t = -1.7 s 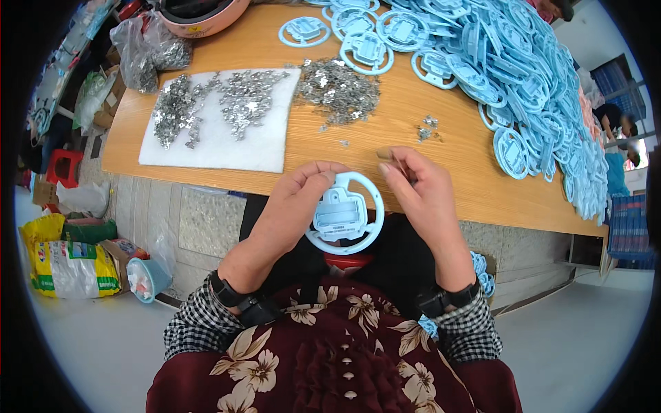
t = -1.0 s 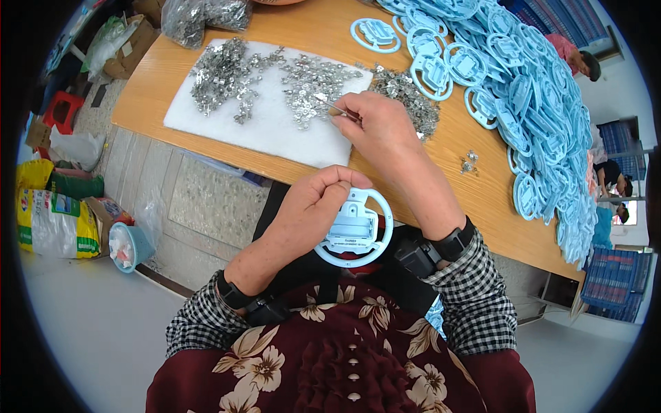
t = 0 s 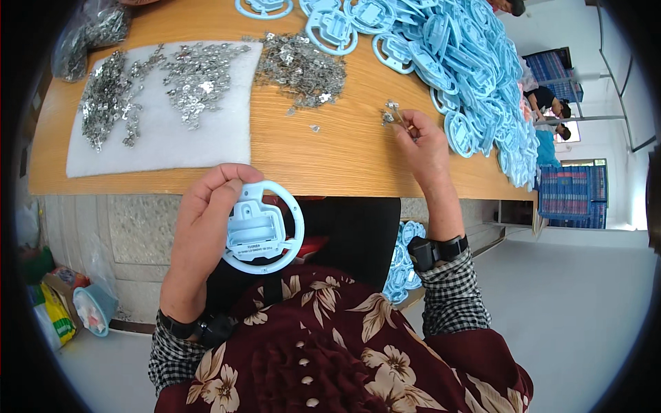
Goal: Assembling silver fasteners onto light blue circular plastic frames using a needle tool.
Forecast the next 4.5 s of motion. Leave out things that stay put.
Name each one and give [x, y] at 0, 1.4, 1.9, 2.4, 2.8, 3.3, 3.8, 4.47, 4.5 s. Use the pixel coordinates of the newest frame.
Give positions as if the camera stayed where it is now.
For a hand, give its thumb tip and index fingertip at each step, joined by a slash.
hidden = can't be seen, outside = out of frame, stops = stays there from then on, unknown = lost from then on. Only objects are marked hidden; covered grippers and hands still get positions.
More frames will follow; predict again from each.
light blue circular plastic frame: [259, 227] [345, 213] [337, 214] [343, 211] [350, 179] [361, 156] [353, 186] [346, 178] [345, 179]
metal needle tool: [403, 120] [402, 155] [395, 160] [401, 153] [399, 170] [403, 173] [402, 184] [399, 163] [395, 163]
small silver fastener: hidden [366, 163] [358, 173] [368, 172] [372, 188] [375, 192] [374, 201] [368, 161] [366, 161]
left hand: [234, 181]/[255, 178] [359, 173]/[354, 176] [348, 172]/[342, 182] [348, 176]/[349, 175] [335, 158]/[344, 138] [352, 162]/[340, 134] [353, 187]/[343, 155] [357, 176]/[341, 147] [356, 176]/[340, 147]
right hand: [397, 126]/[399, 117] [375, 162]/[378, 163] [371, 175]/[370, 174] [386, 175]/[376, 178] [383, 190]/[375, 192] [387, 193]/[378, 193] [385, 203]/[382, 206] [378, 170]/[375, 161] [377, 169]/[374, 161]

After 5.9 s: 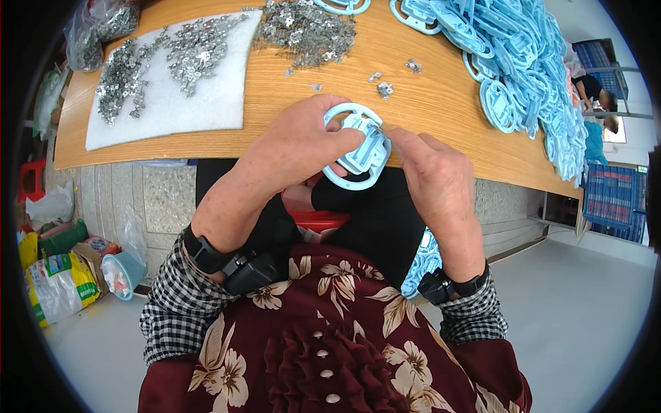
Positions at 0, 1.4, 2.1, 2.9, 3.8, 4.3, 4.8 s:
light blue circular plastic frame: [355, 147] [364, 159] [339, 146] [364, 149] [291, 159] [313, 170] [315, 159]
metal needle tool: [382, 130] [407, 133] [377, 144] [390, 172] [358, 85] [368, 100] [374, 88]
small silver fastener: hidden hidden hidden hidden [323, 101] [336, 116] [342, 112]
left hand: [365, 137]/[354, 118] [366, 146]/[365, 117] [348, 128]/[372, 123] [372, 138]/[379, 127] [288, 110]/[300, 110] [327, 117]/[327, 122] [333, 117]/[331, 122]
right hand: [406, 152]/[396, 135] [407, 145]/[392, 145] [380, 161]/[380, 140] [368, 204]/[386, 160] [334, 107]/[344, 97] [347, 124]/[357, 109] [352, 117]/[352, 116]

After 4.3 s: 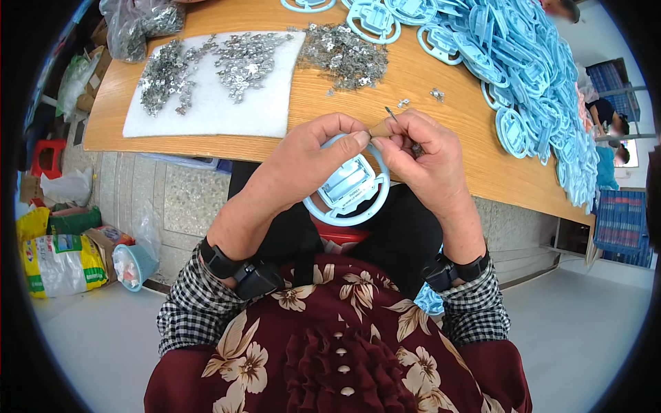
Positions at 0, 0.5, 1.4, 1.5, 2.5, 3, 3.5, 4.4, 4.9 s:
light blue circular plastic frame: [346, 182] [349, 172] [356, 169] [356, 169] [362, 173] [363, 187] [338, 163] [343, 175] [288, 202]
metal needle tool: [399, 124] [403, 113] [384, 149] [384, 150] [425, 141] [421, 147] [426, 153] [429, 118] [259, 84]
left hand: [362, 136]/[361, 140] [368, 136]/[365, 140] [344, 126]/[357, 127] [344, 125]/[356, 126] [354, 141]/[369, 124] [356, 170]/[370, 143] [338, 126]/[372, 144] [330, 144]/[372, 159] [266, 178]/[291, 158]
right hand: [380, 143]/[389, 131] [384, 138]/[383, 137] [386, 167]/[385, 154] [386, 169]/[384, 154] [403, 149]/[395, 169] [397, 160]/[388, 176] [393, 156]/[389, 158] [412, 128]/[393, 137] [262, 101]/[261, 88]

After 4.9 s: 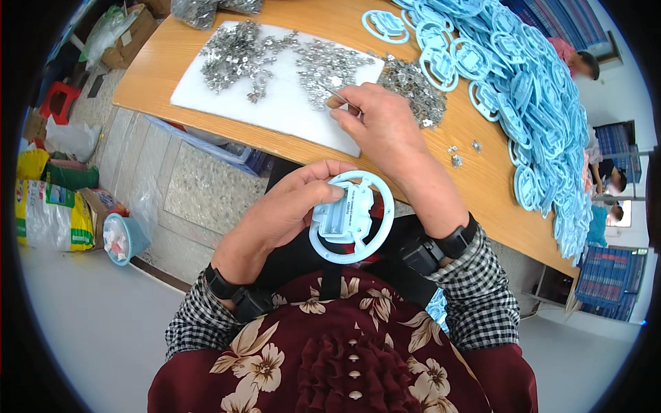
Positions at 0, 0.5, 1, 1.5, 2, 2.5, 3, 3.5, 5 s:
light blue circular plastic frame: [351, 217] [340, 212] [340, 215] [335, 211] [345, 197] [370, 184] stops
metal needle tool: [341, 98] [339, 99] [344, 97] [351, 103] [382, 118] [411, 150] [405, 148] [394, 174] [395, 170]
small silver fastener: hidden hidden hidden [338, 131] [357, 143] hidden hidden hidden hidden
left hand: [339, 191]/[357, 176] [329, 187]/[347, 171] [329, 191]/[347, 170] [326, 161]/[340, 158] [351, 152]/[351, 159] [366, 144]/[373, 142] [372, 145]/[373, 142] stops
right hand: [340, 115]/[340, 102] [337, 114]/[343, 110] [349, 115]/[357, 114] [343, 129]/[350, 130] [365, 139]/[370, 151] [397, 169]/[402, 166] [392, 163]/[399, 160] [401, 185]/[395, 167] [409, 185]/[401, 171]

